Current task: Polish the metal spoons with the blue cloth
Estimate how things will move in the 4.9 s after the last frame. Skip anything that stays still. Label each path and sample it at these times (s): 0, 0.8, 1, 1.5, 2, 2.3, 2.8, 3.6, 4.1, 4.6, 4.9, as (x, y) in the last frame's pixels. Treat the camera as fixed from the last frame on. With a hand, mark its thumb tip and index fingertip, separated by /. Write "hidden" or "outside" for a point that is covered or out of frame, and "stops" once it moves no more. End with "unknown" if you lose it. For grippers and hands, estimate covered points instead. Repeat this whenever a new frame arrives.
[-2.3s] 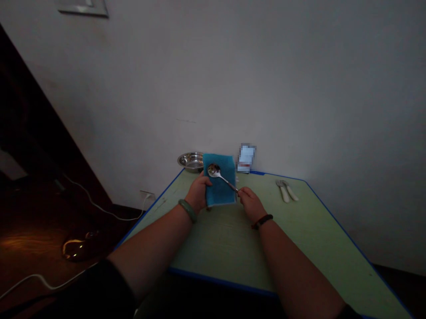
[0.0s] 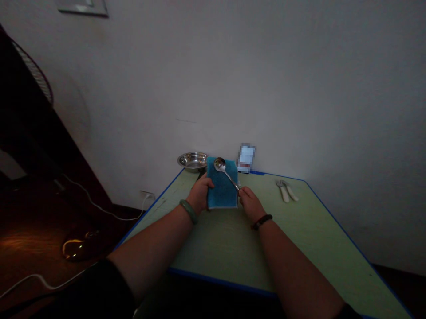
blue cloth: (222, 183) (219, 180) (217, 180) (215, 179) (216, 179) (214, 178) (215, 179) stops
left hand: (215, 186)/(220, 169) (212, 184)/(214, 168) (211, 183)/(213, 168) (211, 183)/(211, 165) (211, 183)/(211, 167) (210, 183)/(210, 165) (211, 182)/(212, 165) (213, 185)/(215, 166) (211, 184)/(213, 166) (210, 182)/(211, 165) (212, 184)/(214, 167)

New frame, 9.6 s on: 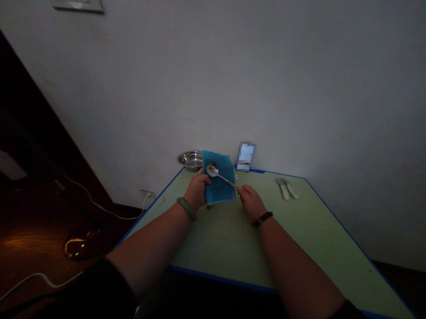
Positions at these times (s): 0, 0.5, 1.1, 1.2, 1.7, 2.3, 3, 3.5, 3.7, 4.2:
long metal spoon: (223, 178) (226, 173) (226, 175) (225, 176) (223, 178) (224, 174) (229, 171) (227, 175) stops

